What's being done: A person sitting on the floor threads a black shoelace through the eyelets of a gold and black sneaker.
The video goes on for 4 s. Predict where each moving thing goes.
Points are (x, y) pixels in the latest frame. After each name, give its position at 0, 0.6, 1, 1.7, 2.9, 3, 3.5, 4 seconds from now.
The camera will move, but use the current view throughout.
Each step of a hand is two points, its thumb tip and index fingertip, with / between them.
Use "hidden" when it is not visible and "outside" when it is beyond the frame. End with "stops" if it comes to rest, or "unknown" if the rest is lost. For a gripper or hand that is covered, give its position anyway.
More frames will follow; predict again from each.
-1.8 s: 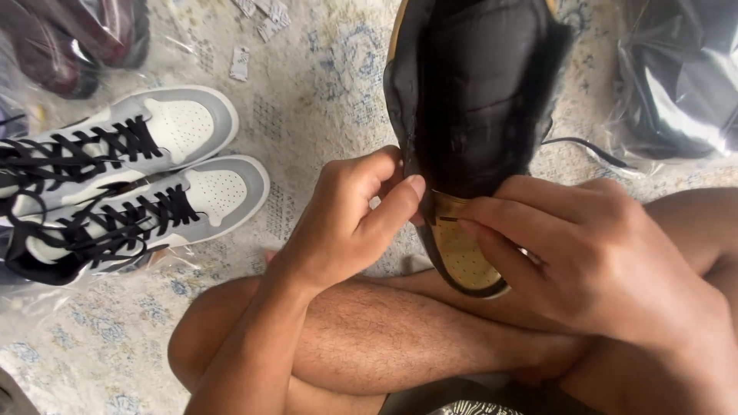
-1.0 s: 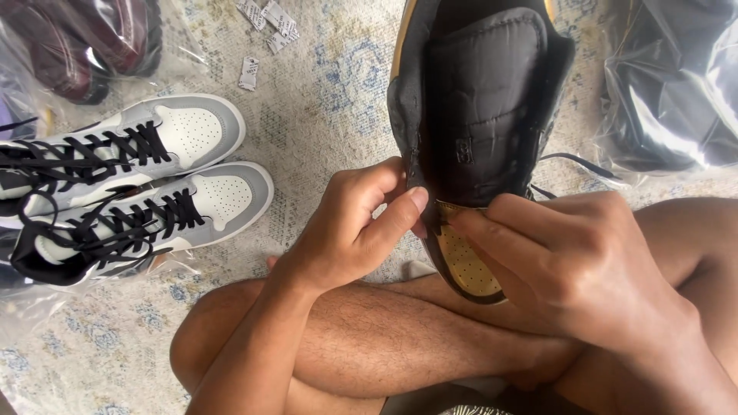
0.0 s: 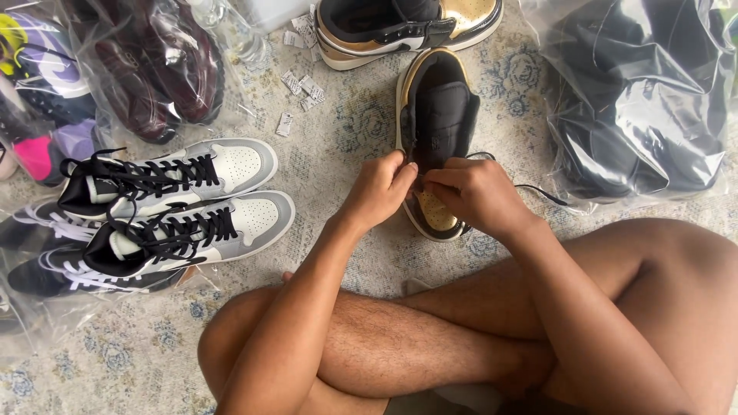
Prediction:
gold and black sneaker: (437, 144) (435, 142) (433, 145) (419, 149) stops
black shoelace: (482, 158) (486, 157) (477, 159) (431, 190) (429, 195) (431, 194) (447, 188) (446, 188)
left hand: (412, 174)/(407, 188) (409, 188)/(406, 196) (381, 195)/(383, 204) (345, 192)/(345, 199) (389, 191)/(382, 190) (390, 192)/(381, 191) (390, 188)/(386, 192) (361, 184)/(375, 167)
right hand: (437, 189)/(431, 187) (437, 186)/(432, 184) (430, 187)/(426, 184) (454, 197)/(442, 182) (436, 184)/(433, 175) (444, 180)/(440, 172) (466, 172)/(462, 162) (471, 179)/(459, 169)

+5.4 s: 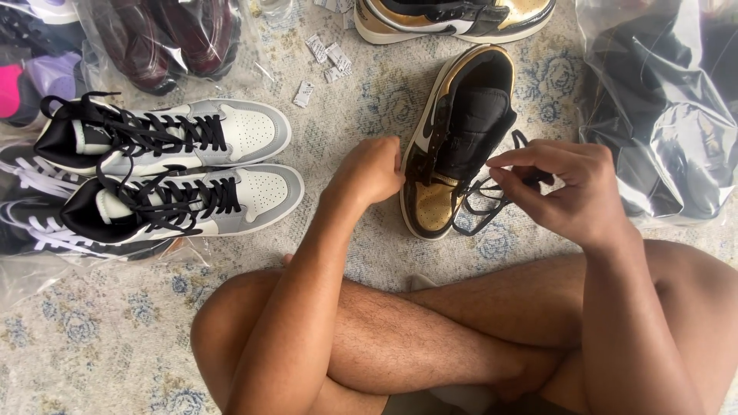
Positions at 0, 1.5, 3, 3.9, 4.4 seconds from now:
black shoelace: (477, 194) (463, 216) (461, 222) (481, 197) (474, 220)
left hand: (397, 181)/(394, 160) (411, 177)/(411, 168) (424, 172)/(414, 169) (422, 158)/(415, 158) (419, 182)/(415, 177)
right hand: (500, 173)/(497, 166) (443, 174)/(446, 166) (437, 184)/(450, 184) (488, 132)/(484, 131) (443, 179)/(450, 172)

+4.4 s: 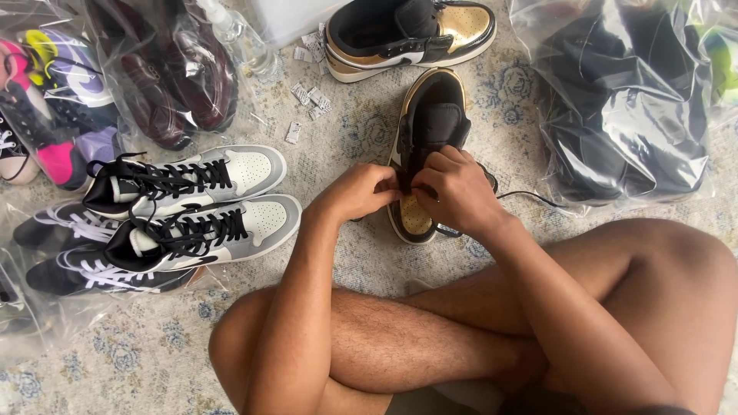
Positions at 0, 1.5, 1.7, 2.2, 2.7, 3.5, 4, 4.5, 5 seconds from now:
gold and black sneaker: (430, 153) (431, 174) (431, 174) (426, 172) (420, 170) (420, 170) (420, 170) (420, 170) (422, 164)
black shoelace: (450, 225) (440, 206) (440, 214) (433, 207) (424, 194) (434, 182) (395, 191) (425, 209) (439, 214)
left hand: (395, 196)/(392, 193) (321, 199)/(314, 214) (316, 203)/(316, 226) (320, 227)/(316, 245) (275, 177)/(277, 194) (364, 155)/(360, 171) (298, 130)/(309, 132) (281, 151)/(278, 156) (412, 188)/(416, 187)
right hand: (417, 191)/(422, 185) (495, 197)/(496, 193) (494, 208)/(493, 208) (492, 210)/(490, 207) (535, 226)/(534, 216) (501, 221)/(487, 189) (540, 207)/(519, 177) (658, 274)/(641, 252) (629, 254)/(627, 250)

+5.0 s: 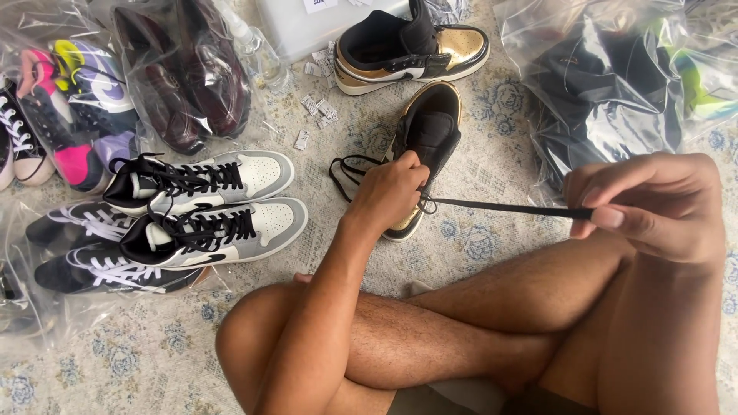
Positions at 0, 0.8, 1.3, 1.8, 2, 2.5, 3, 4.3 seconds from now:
gold and black sneaker: (420, 159) (424, 156) (418, 160) (415, 153) (415, 153) (426, 150) (426, 135) (435, 159)
black shoelace: (436, 201) (427, 191) (377, 186) (380, 193) (427, 187) (450, 187) (416, 176) (438, 219)
left hand: (411, 185)/(415, 184) (404, 193)/(404, 195) (382, 244)/(382, 247) (461, 240)/(454, 247) (469, 223)/(468, 228) (458, 242)/(458, 240) (249, 242)/(252, 194) (427, 175)/(430, 179)
right hand: (602, 216)/(599, 208) (380, 274)/(377, 207) (415, 187)/(413, 171) (448, 144)/(444, 144) (487, 136)/(481, 127) (526, 145)/(514, 113) (656, 195)/(680, 182) (448, 154)/(440, 156)

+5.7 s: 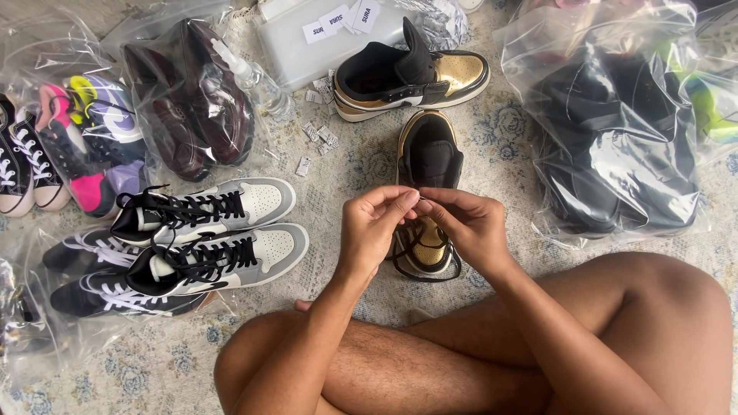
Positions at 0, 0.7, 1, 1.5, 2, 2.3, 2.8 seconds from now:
black shoelace: (420, 240) (416, 244) (415, 244) (397, 217) (390, 210) (391, 207) (395, 213)
left hand: (417, 195)/(417, 191) (416, 200)/(416, 195) (420, 206)/(420, 201) (363, 160)/(364, 156) (279, 130)/(279, 124) (273, 130)/(269, 126) (253, 126)/(250, 121)
right hand: (418, 206)/(418, 195) (422, 216)/(415, 209) (424, 221)/(412, 229) (413, 230)/(403, 249) (415, 228)/(408, 244) stops

